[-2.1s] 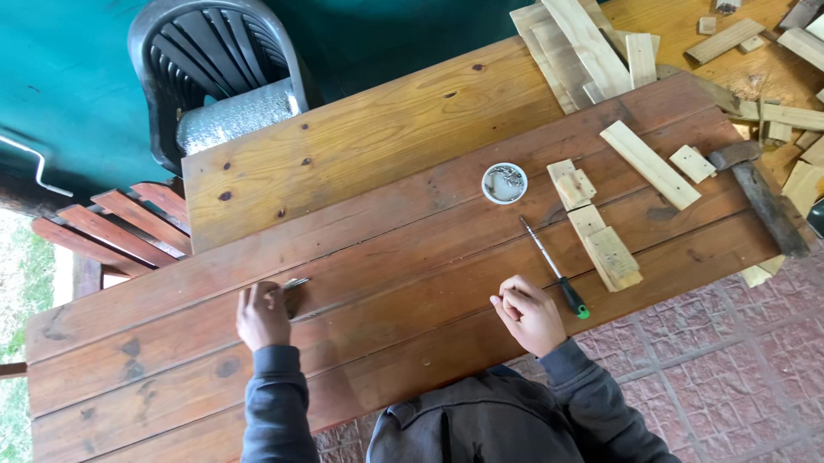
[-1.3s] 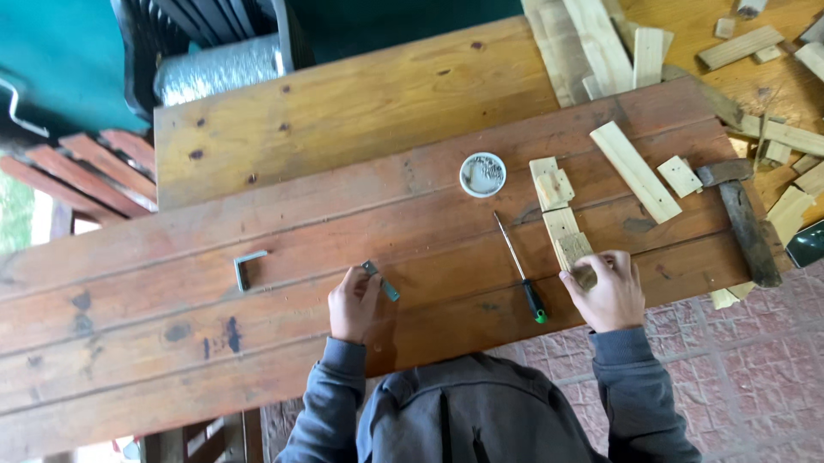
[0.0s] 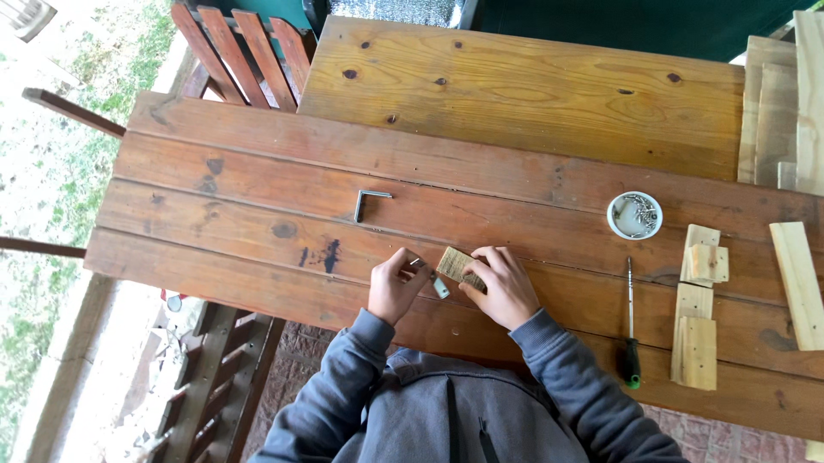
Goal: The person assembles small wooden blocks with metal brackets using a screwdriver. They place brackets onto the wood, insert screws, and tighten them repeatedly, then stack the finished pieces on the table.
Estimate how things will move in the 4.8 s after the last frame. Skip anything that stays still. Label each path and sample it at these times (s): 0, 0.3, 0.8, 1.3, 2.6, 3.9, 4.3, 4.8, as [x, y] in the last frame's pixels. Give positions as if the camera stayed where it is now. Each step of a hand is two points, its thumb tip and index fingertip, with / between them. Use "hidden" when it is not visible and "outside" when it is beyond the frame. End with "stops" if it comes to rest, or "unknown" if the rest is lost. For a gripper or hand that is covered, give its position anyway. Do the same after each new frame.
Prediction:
metal L-bracket: [433, 279] [446, 269] [450, 272] [455, 274] stops
rectangular wooden block: [461, 268] [461, 266] [462, 265] [464, 270] [470, 280] stops
left hand: [426, 270]/[421, 266] [435, 258]/[428, 261] [443, 269]/[438, 261] [445, 270]/[445, 260] [457, 282]/[463, 263] stops
right hand: [464, 283]/[467, 275] [462, 276]/[461, 272] [466, 281]/[467, 279] [469, 300]/[470, 288] [470, 308]/[471, 304] [643, 212]/[644, 208] [647, 210]/[642, 209] [627, 210]/[630, 206]

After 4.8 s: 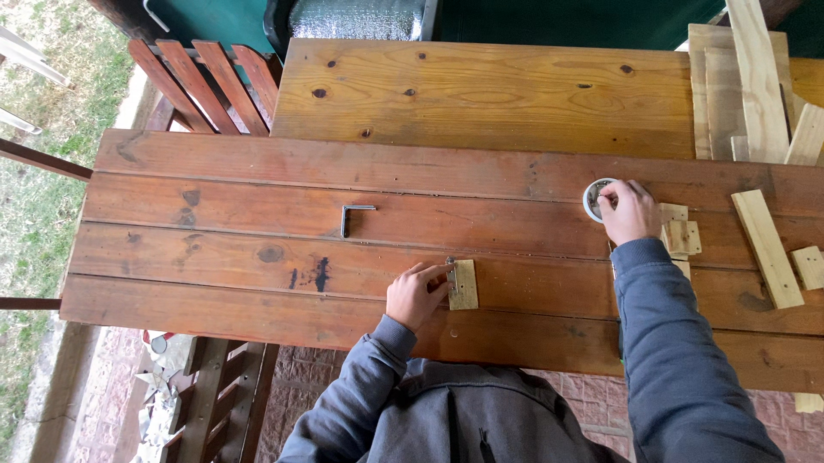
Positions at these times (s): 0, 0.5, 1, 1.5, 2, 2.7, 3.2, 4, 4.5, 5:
black and green screwdriver: [620, 308] [620, 308] [620, 308] [620, 308] [620, 308] [614, 313] [540, 254] [462, 259] [449, 258] [436, 269]
small metal screw: hidden [601, 199] [459, 269] [450, 269] [451, 267] [452, 265] [451, 266] [450, 266] [450, 265] hidden
right hand: [603, 198]/[604, 193] [604, 201]/[610, 195] [465, 268]/[464, 266] [455, 275]/[453, 272] [454, 292]/[451, 271] [610, 336]/[609, 289] [549, 257]/[583, 222] [477, 265]/[475, 229] [456, 264]/[451, 239] [443, 275]/[430, 254]

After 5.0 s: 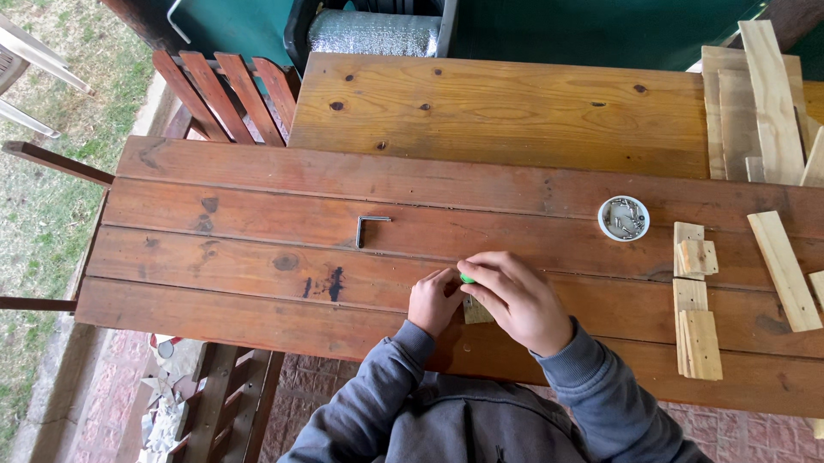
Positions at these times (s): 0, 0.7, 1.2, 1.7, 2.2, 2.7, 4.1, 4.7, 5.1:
black and green screwdriver: [466, 278] [476, 268] [475, 270] [476, 270] [476, 273] [470, 270] [469, 264] [472, 263] [564, 261]
right hand: [468, 285]/[456, 263] [480, 275]/[477, 256] [476, 279]/[474, 263] [475, 275]/[477, 261] [472, 285]/[474, 272] [467, 282]/[467, 267] [469, 275]/[464, 258] [464, 272]/[471, 251] [562, 267]/[580, 247]

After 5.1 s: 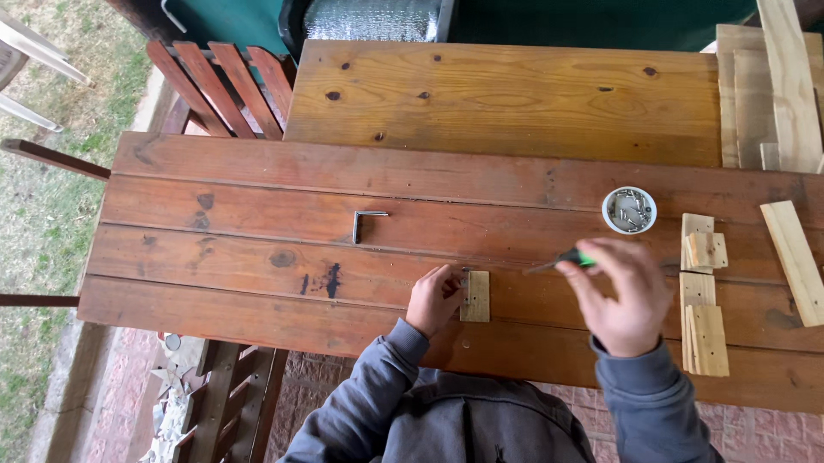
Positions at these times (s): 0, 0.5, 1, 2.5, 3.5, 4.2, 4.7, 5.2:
black and green screwdriver: [564, 261] [573, 264] [570, 265] [570, 265] [571, 268] [513, 285] [499, 289] [485, 304]
left hand: [463, 294]/[462, 281] [464, 293]/[459, 281] [470, 308]/[466, 292] [469, 313]/[468, 286] [469, 299]/[470, 290] stops
right hand: [561, 267]/[581, 246] [578, 293]/[584, 286] [633, 210]/[636, 207] [472, 297]/[477, 300] [567, 290]/[579, 256] [527, 290]/[542, 256] [500, 296]/[511, 266] [480, 314]/[480, 293]

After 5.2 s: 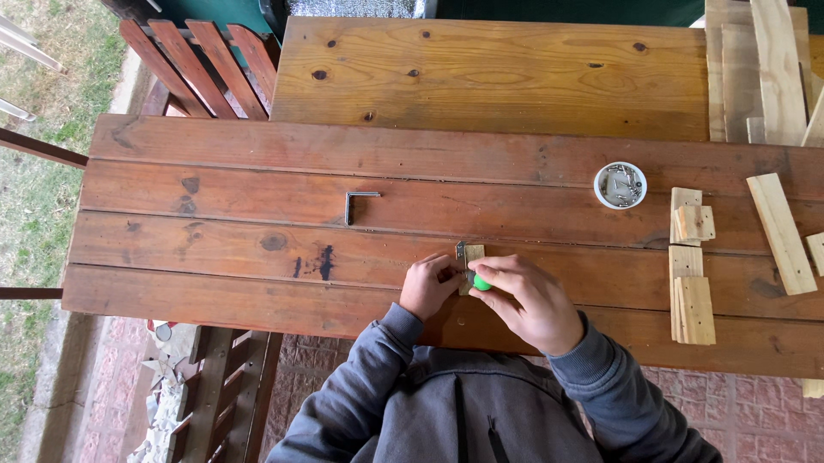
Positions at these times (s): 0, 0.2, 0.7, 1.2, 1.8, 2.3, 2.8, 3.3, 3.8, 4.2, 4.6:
black and green screwdriver: [478, 279] [478, 274] [472, 274] [479, 269] [479, 271] [472, 270] [475, 263] [486, 255] [478, 258] [465, 258] [461, 261]
left hand: [462, 278]/[463, 268] [463, 278]/[463, 268] [463, 278]/[463, 269] [464, 278]/[465, 267] [463, 278]/[466, 266] [462, 279]/[464, 263] [462, 279]/[464, 261] [458, 275]/[458, 262] [475, 296]/[457, 265] [471, 291]/[458, 268] [467, 291]/[459, 266]
right hand: [473, 289]/[473, 267] [475, 283]/[474, 263] [468, 284]/[464, 272] [474, 278]/[479, 264] [471, 284]/[479, 276] [472, 284]/[466, 277] [474, 278]/[473, 263] [484, 274]/[478, 256] [478, 275]/[476, 260] [461, 272]/[462, 258] [454, 275]/[457, 264]

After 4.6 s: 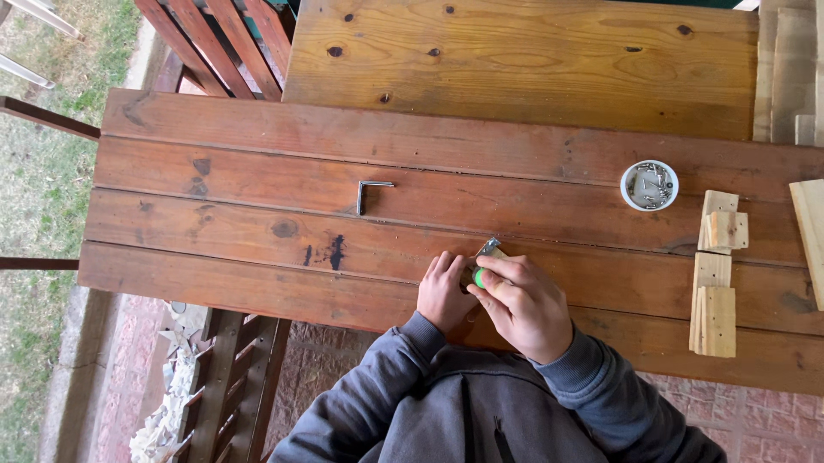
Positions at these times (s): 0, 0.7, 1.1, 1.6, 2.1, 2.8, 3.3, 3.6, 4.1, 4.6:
metal L-bracket: [488, 250] [489, 254] [488, 246] [492, 243] [493, 241] [493, 242] [496, 247] [507, 252] [495, 256] [497, 254]
rectangular wooden block: [479, 269] [485, 274] [483, 261] [491, 255] [495, 252] [489, 255] [488, 264] [511, 268] [495, 266] [496, 262]
black and green screwdriver: [479, 277] [614, 281] [626, 265] [595, 263] [592, 257] stops
small square wooden block: [729, 230] [729, 230] [729, 230] [729, 230] [738, 232] [535, 259] [514, 264] [517, 266] [489, 242] [492, 238]
left hand: [480, 288]/[473, 263] [467, 286]/[471, 254] [458, 273]/[472, 237] [462, 270]/[477, 231] [463, 268]/[477, 230] [464, 271]/[476, 234] [465, 275]/[480, 228] [485, 274]/[505, 228] [467, 258]/[463, 234] [485, 277]/[486, 258]
right hand: [469, 283]/[473, 272] [624, 279]/[654, 266] [627, 290]/[649, 296] [587, 293]/[596, 277] [722, 240]/[745, 238] [538, 270]/[538, 227] [516, 276]/[514, 239] [515, 274]/[515, 256] [497, 281]/[499, 273] [502, 275]/[502, 271]

